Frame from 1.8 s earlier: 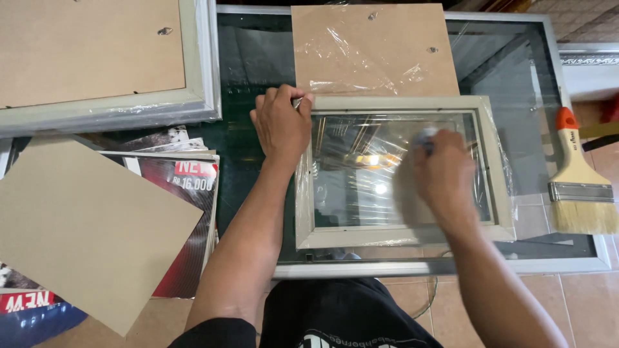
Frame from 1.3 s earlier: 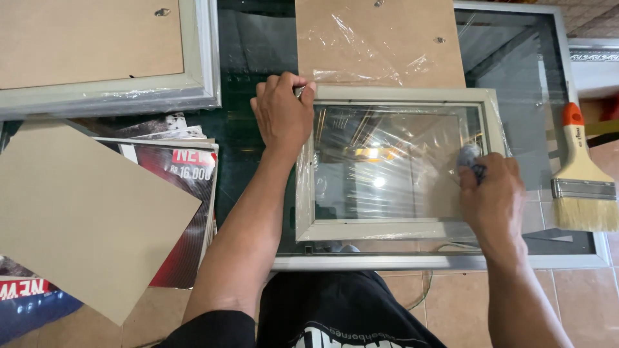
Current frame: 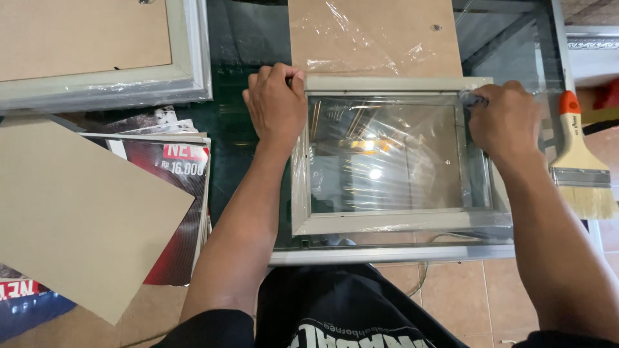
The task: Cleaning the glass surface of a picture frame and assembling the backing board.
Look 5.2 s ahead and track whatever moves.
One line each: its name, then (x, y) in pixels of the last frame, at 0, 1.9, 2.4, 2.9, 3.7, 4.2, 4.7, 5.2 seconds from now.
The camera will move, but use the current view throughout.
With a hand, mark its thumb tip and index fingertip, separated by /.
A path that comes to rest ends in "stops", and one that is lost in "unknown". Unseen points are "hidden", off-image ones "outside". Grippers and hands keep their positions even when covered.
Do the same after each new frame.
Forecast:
small blue-gray cloth: (472, 100) (440, 145) (355, 176) (386, 152) (314, 144) (451, 111) (322, 130) (365, 198)
right hand: (485, 108)/(474, 96) (445, 165)/(439, 151) (370, 192)/(362, 180) (396, 174)/(393, 163) (328, 150)/(314, 129) (459, 132)/(445, 113) (338, 135)/(318, 127) (380, 212)/(367, 163)

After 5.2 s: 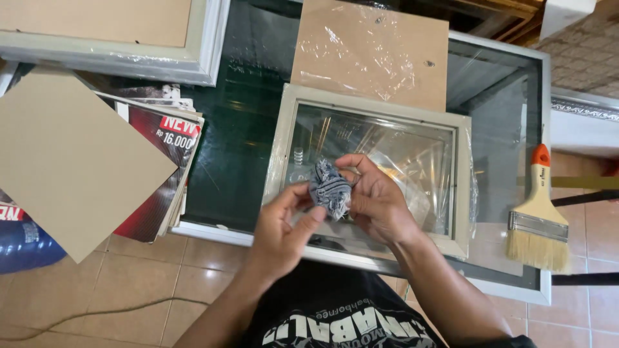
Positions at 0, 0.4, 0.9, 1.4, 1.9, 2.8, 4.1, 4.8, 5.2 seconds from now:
small blue-gray cloth: (330, 189) (319, 144) (312, 106) (402, 118) (454, 137) (332, 202) hidden hidden hidden
left hand: (324, 209)/(322, 187) (320, 155)/(314, 134) (310, 116)/(308, 115) (400, 133)/(397, 131) (444, 141)/(441, 144) (318, 203)/(329, 206) (422, 164)/(419, 161) (391, 131)/(384, 130) (433, 142)/(428, 146)
right hand: (340, 203)/(338, 160) (382, 165)/(389, 139) (456, 123)/(460, 119) (457, 126)/(454, 117) (463, 136)/(455, 118) (466, 134)/(454, 116) (454, 124)/(452, 117) stops

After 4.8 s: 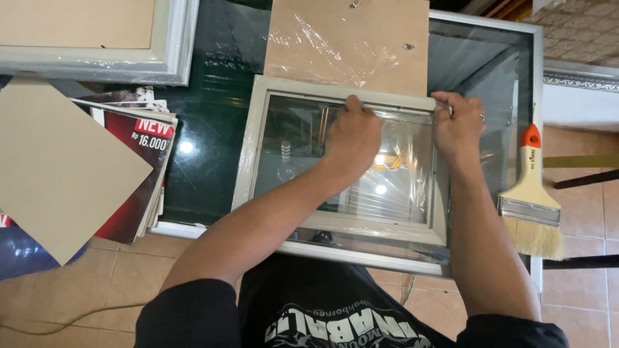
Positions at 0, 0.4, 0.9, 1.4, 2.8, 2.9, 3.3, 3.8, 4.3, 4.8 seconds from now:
small blue-gray cloth: hidden hidden (422, 189) (377, 135) (413, 119) (369, 123) (270, 138) (403, 186) (315, 163) (280, 155)
left hand: (365, 122)/(359, 121) (412, 130)/(408, 134) (401, 189)/(416, 194) (368, 140)/(369, 130) (259, 91)/(259, 74) (257, 90)/(259, 74) (254, 90)/(258, 73) (261, 89)/(259, 75) (263, 90)/(261, 75) (266, 93)/(262, 76)
right hand: (439, 108)/(433, 98) (440, 109)/(434, 96) (439, 110)/(433, 97) (381, 136)/(374, 144) (407, 138)/(413, 116) (370, 137)/(373, 113) (288, 145)/(267, 135) (415, 196)/(413, 175) (327, 170)/(315, 144) (294, 170)/(288, 139)

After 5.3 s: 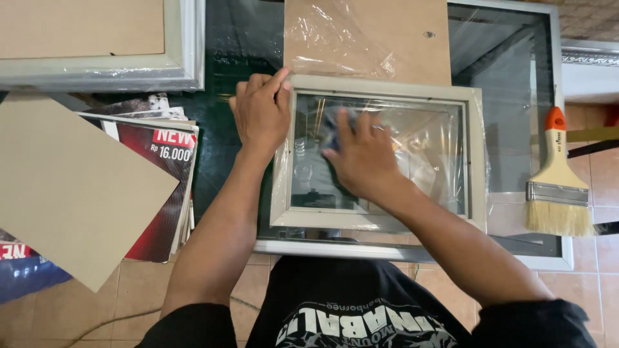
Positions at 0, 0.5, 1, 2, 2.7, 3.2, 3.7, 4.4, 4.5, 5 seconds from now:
small blue-gray cloth: (335, 126) (314, 163) (306, 108) (297, 162) (320, 187) (311, 144) (303, 106) (452, 129) (452, 163) (338, 196)
right hand: (326, 149)/(347, 110) (335, 183)/(310, 167) (322, 126)/(314, 96) (315, 185)/(310, 148) (345, 193)/(313, 184) (326, 152)/(297, 135) (325, 121)/(309, 96) (469, 144)/(457, 131) (472, 167)/(457, 161) (358, 199)/(336, 188)

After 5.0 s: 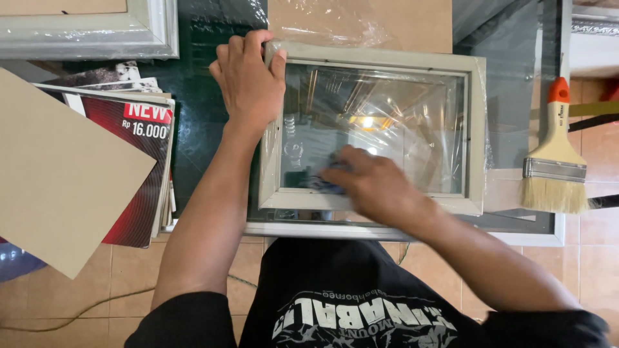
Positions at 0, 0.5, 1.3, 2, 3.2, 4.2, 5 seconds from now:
small blue-gray cloth: (330, 177) (429, 120) (334, 85) (367, 132) (303, 64) (309, 71) hidden
left hand: (281, 53)/(269, 36) (282, 52)/(273, 35) (279, 53)/(273, 37) (309, 77)/(311, 60) (314, 78)/(305, 72) (317, 91)/(306, 66) (475, 95)/(479, 82)
right hand: (351, 181)/(327, 169) (425, 137)/(434, 127) (344, 95)/(349, 82) (377, 142)/(362, 121) (482, 73)/(494, 61) (472, 85)/(484, 67) (475, 86)/(489, 64)

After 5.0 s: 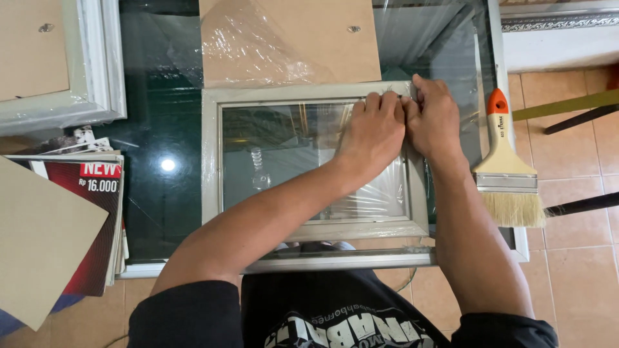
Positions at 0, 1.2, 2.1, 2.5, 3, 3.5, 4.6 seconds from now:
small blue-gray cloth: hidden (255, 213) (240, 153) hidden hidden hidden hidden
left hand: (392, 117)/(394, 105) (241, 217)/(257, 226) (274, 179)/(249, 147) (426, 184)/(383, 127) (309, 156)/(250, 117) (439, 183)/(398, 109) (332, 176)/(280, 120)
right hand: (406, 104)/(415, 81) (405, 103)/(413, 83) (410, 104)/(418, 83) (411, 103)/(419, 81) (412, 102)/(420, 80) (412, 98)/(419, 77) (418, 98)/(426, 82)

